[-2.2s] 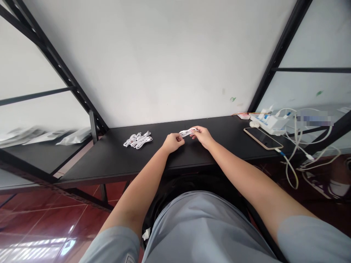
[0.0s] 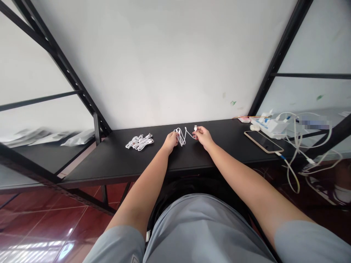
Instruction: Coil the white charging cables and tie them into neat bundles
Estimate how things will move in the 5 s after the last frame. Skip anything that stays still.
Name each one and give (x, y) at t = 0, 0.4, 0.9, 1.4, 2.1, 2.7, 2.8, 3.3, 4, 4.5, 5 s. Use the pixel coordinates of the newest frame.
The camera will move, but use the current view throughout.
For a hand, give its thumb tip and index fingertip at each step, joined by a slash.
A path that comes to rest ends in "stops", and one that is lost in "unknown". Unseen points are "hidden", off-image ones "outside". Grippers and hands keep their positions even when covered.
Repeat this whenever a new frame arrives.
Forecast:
white charging cable: (183, 135) (183, 135) (184, 135) (196, 136) (196, 138) (195, 139) (194, 139) (186, 138) (186, 141) (188, 136) (188, 136)
left hand: (178, 132)/(178, 136) (183, 135)/(179, 136) (185, 137)/(181, 134) (174, 136)/(172, 131) (188, 142)/(180, 144) (183, 145)/(180, 146) (182, 145)/(180, 145) (177, 133)/(178, 131) (173, 127)/(175, 134) (179, 129)/(179, 131) (180, 130)/(178, 130)
right hand: (193, 132)/(195, 130) (195, 129)/(196, 129) (200, 127)/(200, 127) (217, 123)/(216, 122) (212, 126)/(210, 125) (209, 126)/(206, 126) (207, 126)/(204, 127) (194, 129)/(191, 129) (194, 129)/(192, 130) (196, 128)/(196, 129) (194, 129)/(196, 129)

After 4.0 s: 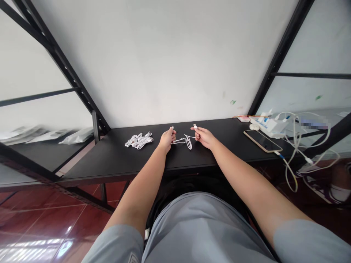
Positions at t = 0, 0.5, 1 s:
left hand: (173, 125)/(175, 133) (179, 128)/(179, 130) (180, 129)/(178, 129)

